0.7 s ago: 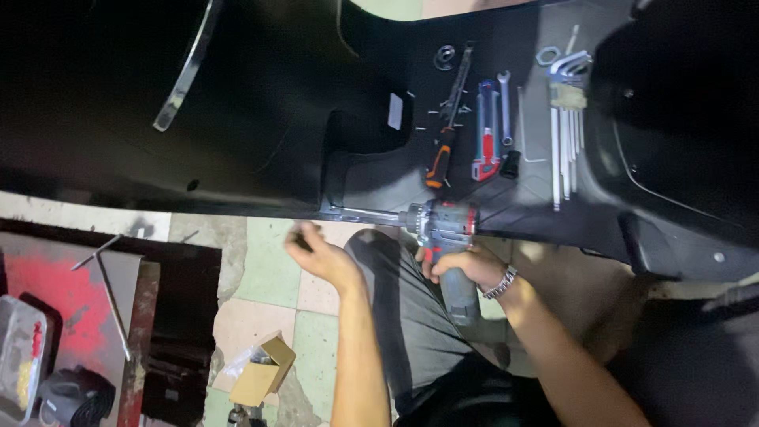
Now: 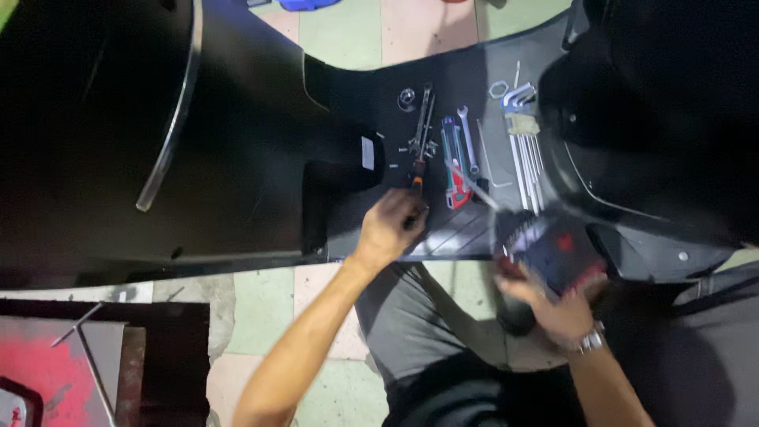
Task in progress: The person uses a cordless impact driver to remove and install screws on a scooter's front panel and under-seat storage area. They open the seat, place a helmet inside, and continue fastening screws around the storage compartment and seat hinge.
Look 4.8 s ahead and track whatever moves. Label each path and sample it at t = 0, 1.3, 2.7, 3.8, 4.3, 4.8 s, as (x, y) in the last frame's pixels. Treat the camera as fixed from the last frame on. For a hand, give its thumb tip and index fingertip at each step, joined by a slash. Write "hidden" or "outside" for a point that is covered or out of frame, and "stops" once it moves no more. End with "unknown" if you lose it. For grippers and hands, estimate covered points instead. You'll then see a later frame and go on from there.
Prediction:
cordless impact driver: (546, 255) (403, 243) (310, 216) (312, 248) (481, 257) (564, 310)
left hand: (422, 216)/(418, 202) (286, 246)/(302, 228) (284, 215)/(253, 204) (305, 259)/(297, 241) (406, 270)/(398, 254) (395, 185)/(386, 181)
right hand: (509, 286)/(510, 265) (426, 219)/(369, 191) (337, 198)/(274, 172) (304, 204)/(286, 196) (489, 283)/(478, 229) (591, 287)/(550, 295)

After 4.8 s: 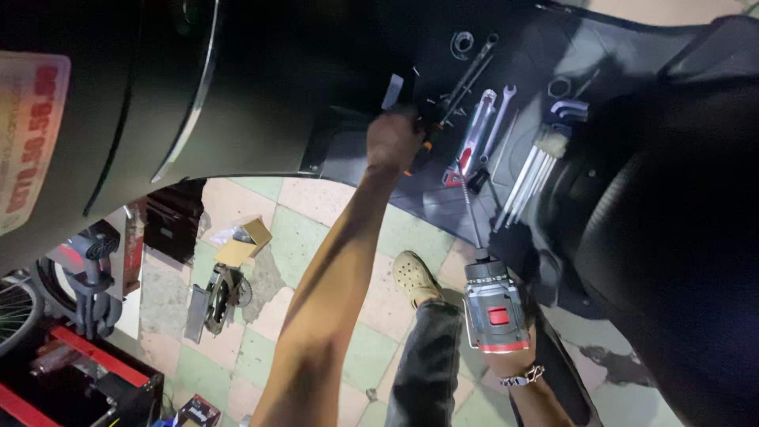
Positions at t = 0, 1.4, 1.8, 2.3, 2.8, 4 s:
cordless impact driver: (495, 304) (494, 388) (474, 395) outside hidden outside
left hand: (420, 124)/(414, 113) (389, 336)/(390, 337) (384, 297)/(374, 293) (395, 325)/(397, 316) (415, 364)/(423, 355) outside
right hand: (525, 299)/(493, 288) (481, 395)/(484, 380) (461, 410)/(465, 393) outside/(436, 424) outside outside

